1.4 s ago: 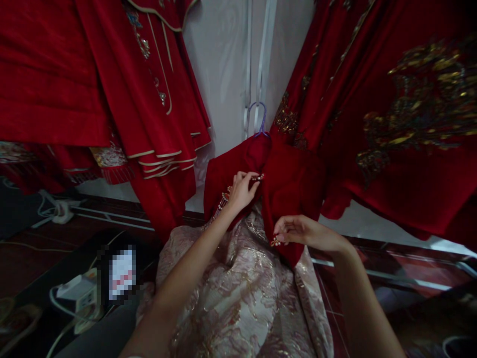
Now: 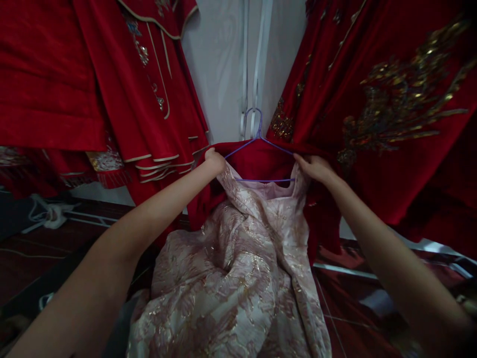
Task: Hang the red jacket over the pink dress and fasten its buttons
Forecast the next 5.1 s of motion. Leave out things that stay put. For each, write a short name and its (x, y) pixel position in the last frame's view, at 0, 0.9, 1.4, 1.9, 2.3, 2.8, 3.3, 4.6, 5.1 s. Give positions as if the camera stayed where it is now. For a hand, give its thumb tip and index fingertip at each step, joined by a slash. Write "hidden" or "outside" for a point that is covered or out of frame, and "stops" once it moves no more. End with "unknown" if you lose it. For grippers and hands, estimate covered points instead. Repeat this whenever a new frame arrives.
short red jacket with gold buttons: (259, 165) (209, 214) (209, 214) (209, 214) (209, 214) (209, 214) (209, 214) (211, 210) (197, 200)
left hand: (224, 169)/(224, 167) (209, 176)/(205, 183) (250, 186)/(250, 188) (248, 190)/(250, 194) (248, 187)/(252, 187) (256, 188)/(263, 187) (221, 168)/(221, 170) (214, 201)/(216, 195) (207, 160)/(207, 168)
right hand: (294, 157)/(299, 167) (327, 175)/(325, 176) (314, 172)/(313, 169) (340, 174)/(338, 172) (336, 167)/(335, 164) (316, 156)/(315, 154) (298, 153)/(300, 152) (295, 154)/(301, 156) (296, 152)/(302, 157)

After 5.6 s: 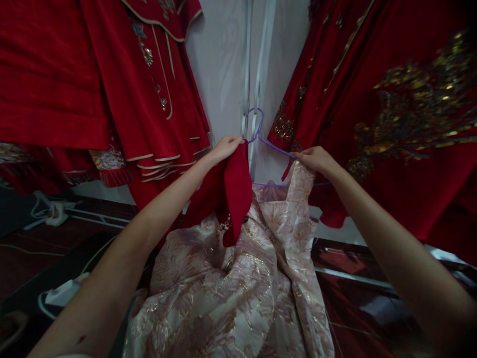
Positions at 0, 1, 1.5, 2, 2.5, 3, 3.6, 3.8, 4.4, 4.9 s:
short red jacket with gold buttons: (227, 191) (215, 196) (217, 196) (226, 186) (248, 174) (258, 173) (257, 174) (257, 174) (254, 189) (253, 190)
pink brocade sleeveless dress: (242, 274) (229, 285) stops
left hand: (243, 140)/(244, 150) (238, 152)/(243, 155) (237, 153)/(238, 159) (238, 155)/(237, 161) (244, 156)/(242, 162) (244, 158)/(241, 164) (240, 163)/(239, 163) (237, 163)/(236, 162) (254, 188)/(254, 184) (251, 188)/(248, 183)
right hand: (288, 153)/(301, 164) (252, 167)/(248, 177) (253, 174)/(249, 176) (256, 174)/(255, 170) (316, 161)/(311, 156) (351, 162)/(349, 163) (286, 176)/(287, 175) (254, 175)/(255, 175) (257, 182)/(259, 181) (261, 186)/(258, 180)

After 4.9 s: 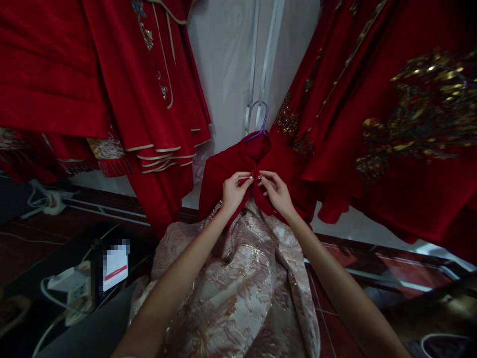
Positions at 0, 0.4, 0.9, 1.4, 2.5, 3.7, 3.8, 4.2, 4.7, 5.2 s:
left hand: (253, 181)/(250, 176) (253, 183)/(253, 179) (255, 184)/(257, 181) (258, 184)/(260, 182) (257, 195)/(261, 195) (231, 196)/(226, 190) (230, 195)/(227, 190) (231, 195)/(231, 189) (231, 193)/(230, 191) (227, 207)/(226, 199)
right hand: (264, 179)/(260, 173) (262, 179)/(261, 174) (262, 179)/(259, 174) (262, 180)/(261, 173) (282, 203)/(285, 195) (233, 195)/(238, 189) (233, 194)/(237, 190) (234, 193)/(235, 190) (235, 191)/(235, 190) (252, 205)/(250, 203)

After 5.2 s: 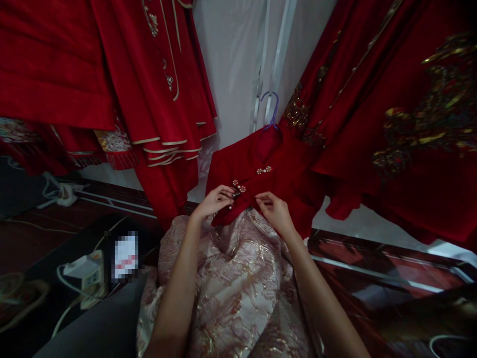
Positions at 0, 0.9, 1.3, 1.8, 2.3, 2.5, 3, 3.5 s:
left hand: (234, 202)/(233, 194) (236, 218)/(237, 213) (238, 216)/(239, 214) (235, 212)/(235, 207) (241, 216)/(239, 211) (240, 216)/(238, 212) (244, 217)/(242, 214) (240, 187)/(242, 187)
right hand: (259, 200)/(257, 198) (241, 217)/(244, 212) (243, 212)/(244, 211) (253, 213)/(257, 207) (248, 216)/(249, 211) (247, 216)/(247, 211) (246, 217)/(249, 213) (253, 221)/(258, 214)

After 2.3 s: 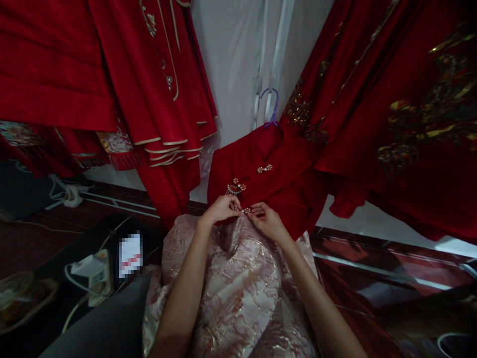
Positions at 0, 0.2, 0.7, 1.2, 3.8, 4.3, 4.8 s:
short red jacket with gold buttons: (264, 182) (264, 181) (264, 182) (264, 181) (269, 155) (276, 162) (256, 170)
pink brocade sleeveless dress: (236, 280) (236, 280) (236, 280) (236, 280) (236, 280) (236, 280) (247, 254)
left hand: (242, 214)/(241, 210) (242, 214)/(240, 210) (246, 215)/(244, 212) (241, 186)/(243, 186) (227, 158)/(229, 159) (224, 156)/(228, 159) (228, 155)/(230, 155)
right hand: (250, 214)/(251, 209) (249, 214)/(249, 210) (248, 215)/(251, 211) (255, 219)/(259, 212) (308, 135)/(323, 142) unknown

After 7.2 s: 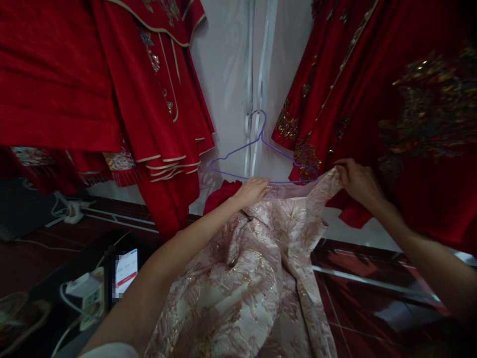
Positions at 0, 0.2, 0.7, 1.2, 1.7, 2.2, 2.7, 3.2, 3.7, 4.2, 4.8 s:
pink brocade sleeveless dress: (249, 273) (250, 276) (253, 273) (250, 266) (247, 265) (249, 266) (249, 267) (249, 267) (249, 267) (251, 266) (250, 261)
left hand: (271, 191)/(273, 185) (273, 192)/(275, 186) (276, 179)/(277, 178) (215, 176)/(215, 179) (214, 176)/(214, 177) (214, 176)/(214, 178) (215, 176)/(215, 178) (215, 176)/(214, 178) (214, 176)/(213, 178) (213, 177)/(212, 178) (216, 171)/(216, 170)
right hand: (340, 168)/(336, 164) (336, 165)/(329, 161) (306, 149)/(300, 145) (306, 149)/(304, 144) (303, 149)/(304, 144) (303, 150)/(303, 145) (303, 150)/(303, 145) (302, 151)/(303, 146) stops

